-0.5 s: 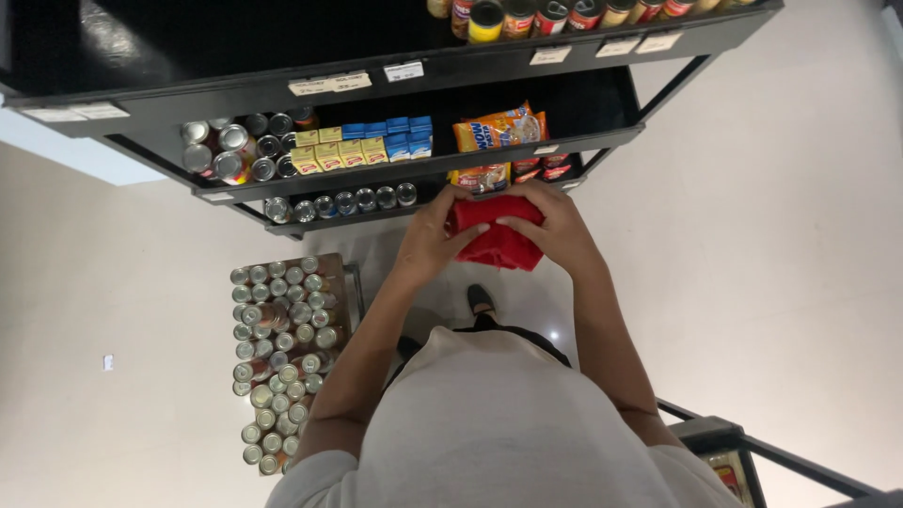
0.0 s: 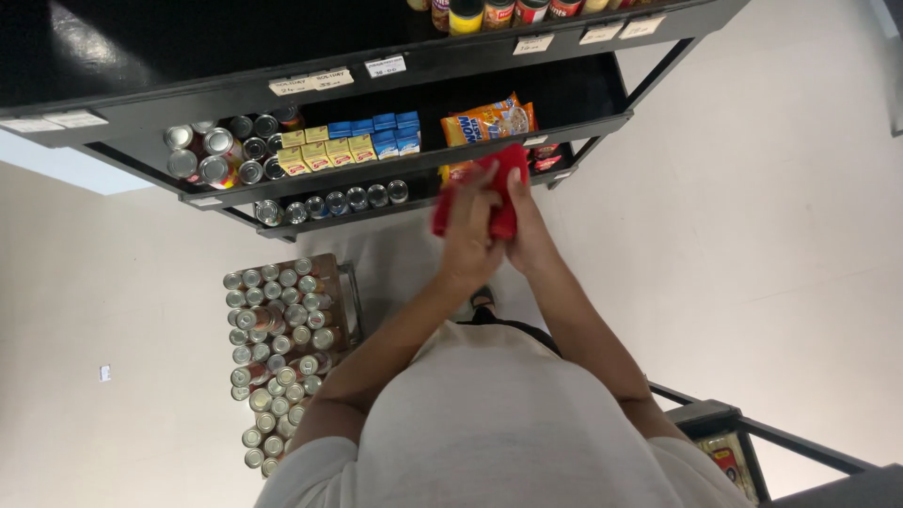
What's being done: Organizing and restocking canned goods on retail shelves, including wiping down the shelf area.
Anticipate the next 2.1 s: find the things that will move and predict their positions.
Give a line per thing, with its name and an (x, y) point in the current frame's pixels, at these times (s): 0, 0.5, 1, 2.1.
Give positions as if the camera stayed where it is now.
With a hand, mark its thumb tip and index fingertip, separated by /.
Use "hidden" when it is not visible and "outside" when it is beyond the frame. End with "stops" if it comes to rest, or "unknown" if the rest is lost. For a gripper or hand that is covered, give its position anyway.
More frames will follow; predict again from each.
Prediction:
red cleaning cloth: (484, 190) (468, 157) (443, 120) outside
left hand: (501, 217)/(495, 202) (446, 163)/(458, 130) (413, 119)/(414, 88) (259, 14)/outside
right hand: (516, 159)/(520, 148) (464, 197)/(463, 117) (436, 138)/(429, 78) (325, 48)/outside

